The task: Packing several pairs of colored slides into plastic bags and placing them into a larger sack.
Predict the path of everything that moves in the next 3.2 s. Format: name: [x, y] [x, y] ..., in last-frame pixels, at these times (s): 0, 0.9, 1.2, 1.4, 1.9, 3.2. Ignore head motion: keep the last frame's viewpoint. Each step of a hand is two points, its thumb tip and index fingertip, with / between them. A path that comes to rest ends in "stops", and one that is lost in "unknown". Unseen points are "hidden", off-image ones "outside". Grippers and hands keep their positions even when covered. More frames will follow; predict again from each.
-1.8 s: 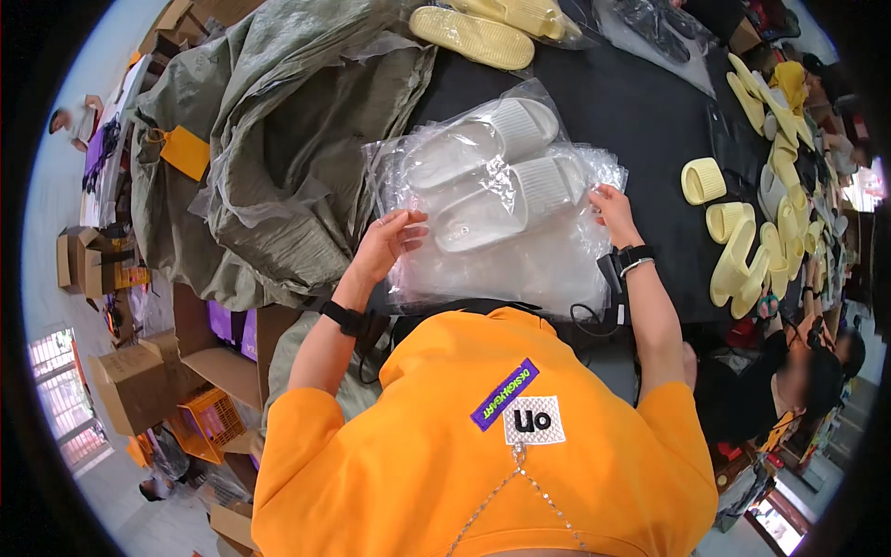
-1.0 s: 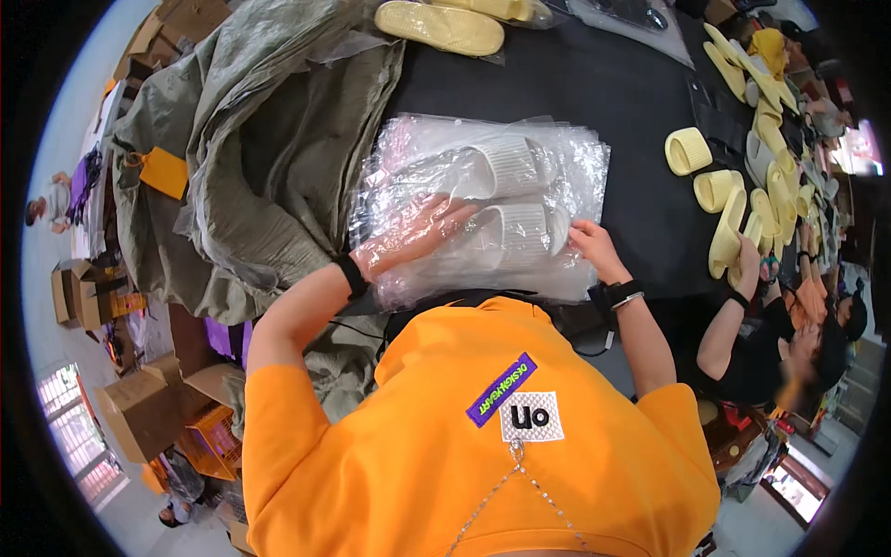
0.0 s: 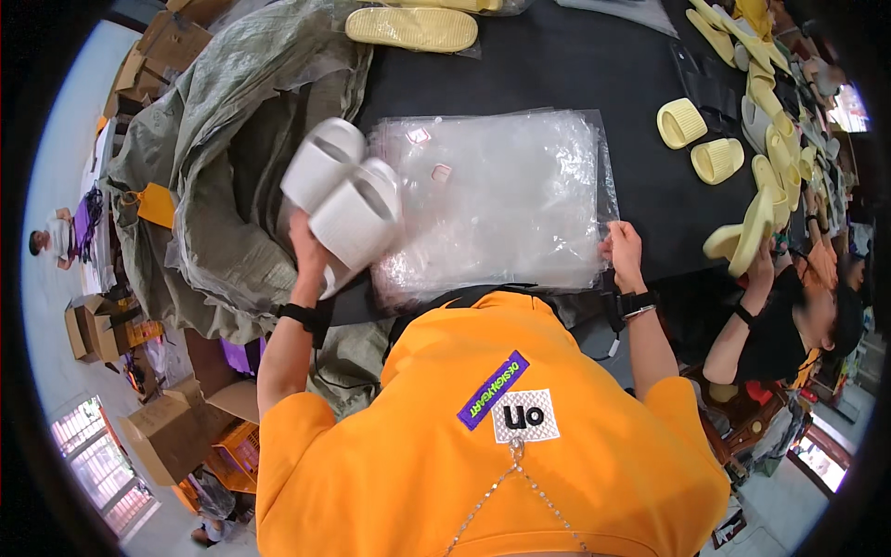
pair of white slides: [341, 202] [498, 184] [354, 152] [417, 149] [382, 223] [434, 191]
left hand: [322, 215]/[317, 202] [495, 188]/[500, 171] [348, 159]/[341, 136] [408, 176]/[406, 146] [361, 243]/[356, 220] [421, 212]/[426, 187]
right hand: [612, 223]/[605, 228] [562, 249]/[562, 230] [553, 255]/[561, 224] [554, 253]/[566, 213] [558, 248]/[563, 221] [516, 272]/[528, 221]

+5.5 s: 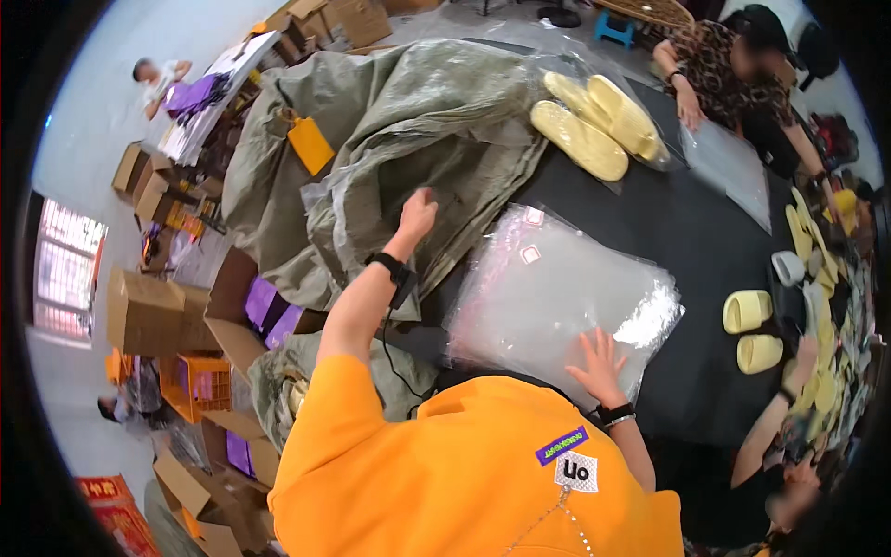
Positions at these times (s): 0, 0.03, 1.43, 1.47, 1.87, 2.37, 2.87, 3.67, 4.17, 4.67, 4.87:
clear plastic bag: hidden hidden hidden hidden hidden hidden hidden [562, 278] [565, 283] [555, 303] [557, 305]
large green woven sack: [383, 167] [377, 166] [384, 163] [381, 162] [385, 162] [389, 164] [386, 166] [406, 182] stops
left hand: [431, 208]/[429, 194] [414, 205]/[411, 191] [337, 207]/[330, 206] [334, 207]/[327, 205] [339, 212]/[331, 212] [335, 208]/[326, 208] [332, 193]/[341, 192] [518, 349]/[518, 351] [540, 250]/[535, 239] [486, 257]/[502, 245] [474, 232]/[492, 235]

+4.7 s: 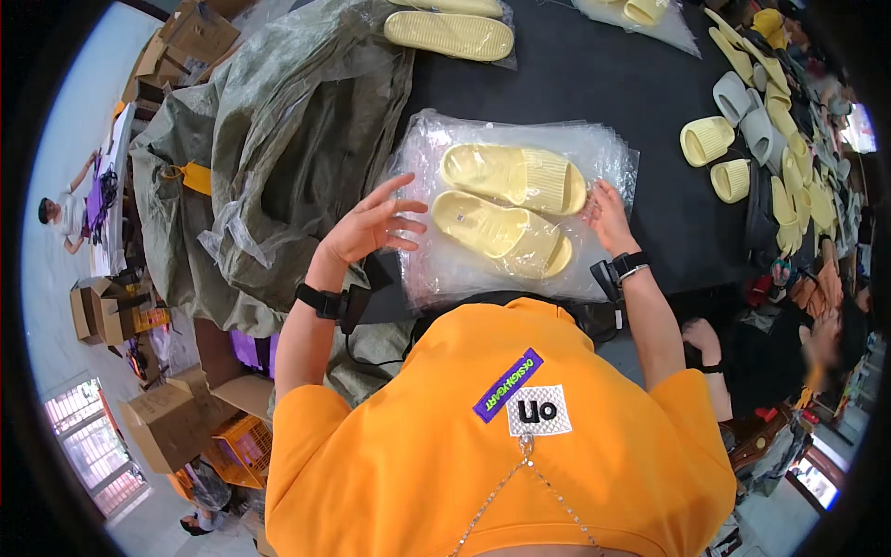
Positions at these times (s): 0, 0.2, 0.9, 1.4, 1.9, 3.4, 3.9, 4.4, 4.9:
pair of yellow slides: [508, 206] [507, 209] [507, 209] [504, 205] [505, 204] [321, 133] [505, 200] [416, 106] [542, 164]
clear plastic bag: [501, 203] [500, 207] [508, 205] [506, 202] [509, 204] [516, 203] [513, 202] [519, 213] [519, 213]
left hand: [396, 196]/[411, 175] [373, 178]/[397, 169] [415, 109]/[423, 115] [385, 169]/[400, 158] [473, 206]/[497, 179] [307, 142]/[305, 123] [512, 209]/[510, 191] [395, 106]/[393, 98] [545, 172]/[548, 157]
right hand: [596, 187]/[593, 182] [594, 198]/[592, 193] [592, 166]/[596, 163] [604, 173]/[606, 167] [570, 253]/[566, 251] [601, 261]/[599, 245] [591, 264]/[592, 246] [587, 265]/[587, 246] [578, 276]/[574, 269]

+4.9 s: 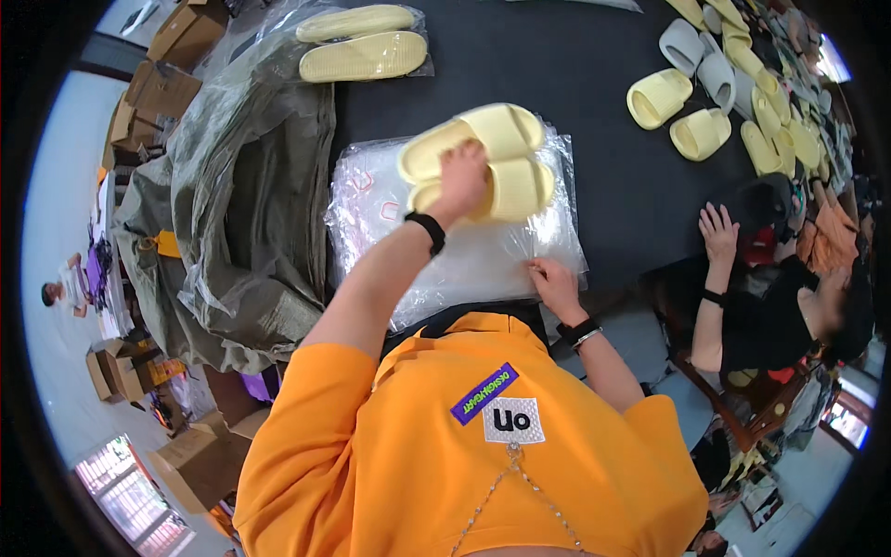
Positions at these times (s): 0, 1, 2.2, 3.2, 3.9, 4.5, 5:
pair of yellow slides: [480, 164] [320, 219] [345, 163] [684, 87] [673, 79] stops
left hand: [481, 172]/[482, 156] [310, 235]/[303, 223] [335, 178]/[329, 159] [436, 255]/[444, 230] [383, 248]/[351, 223] [398, 267]/[394, 235] [418, 238]/[398, 189]
right hand: [536, 272]/[531, 265] [540, 264]/[538, 259] [530, 270]/[542, 238] [690, 138]/[746, 125] [550, 215]/[564, 192] [528, 215]/[540, 180] [546, 194]/[556, 184]

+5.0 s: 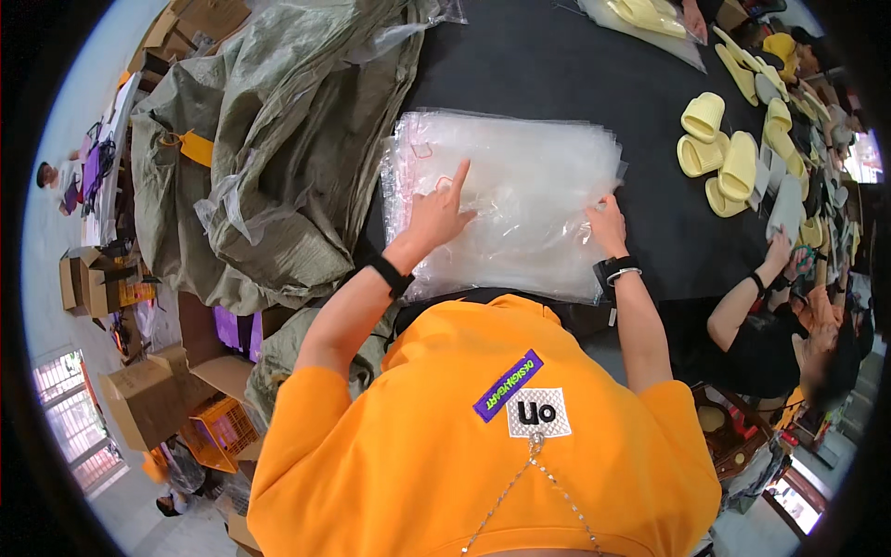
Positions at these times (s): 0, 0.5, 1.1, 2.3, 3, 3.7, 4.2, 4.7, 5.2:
large green woven sack: [276, 153] [276, 153] [276, 153] [276, 153] [276, 153] [276, 153] [281, 128] hidden hidden
left hand: [466, 213]/[462, 160] [481, 187]/[477, 134] [462, 276]/[471, 229] [507, 146]/[499, 128] [507, 246]/[524, 201] [488, 281]/[502, 255] [309, 164]/[306, 163] unknown
right hand: [589, 206]/[598, 200] [583, 210]/[590, 192] [531, 210]/[555, 157] [540, 164]/[551, 133] [544, 180]/[554, 137] [536, 216]/[535, 179] unknown

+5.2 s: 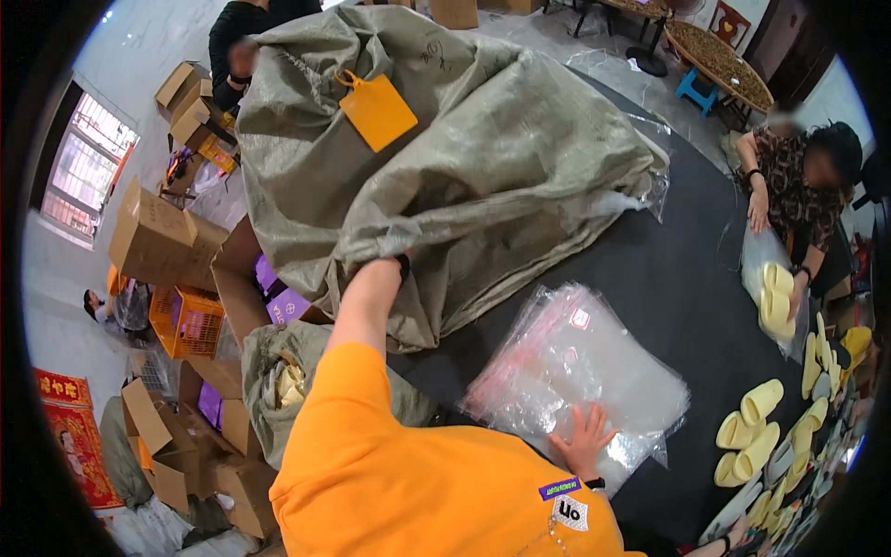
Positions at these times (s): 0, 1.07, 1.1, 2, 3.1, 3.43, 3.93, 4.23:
large green woven sack: hidden hidden hidden hidden [563, 73] [475, 34] [388, 43] [382, 104]
right hand: [551, 437]/[578, 411] [548, 438]/[574, 412] [548, 438]/[574, 412] [587, 401]/[621, 369] stops

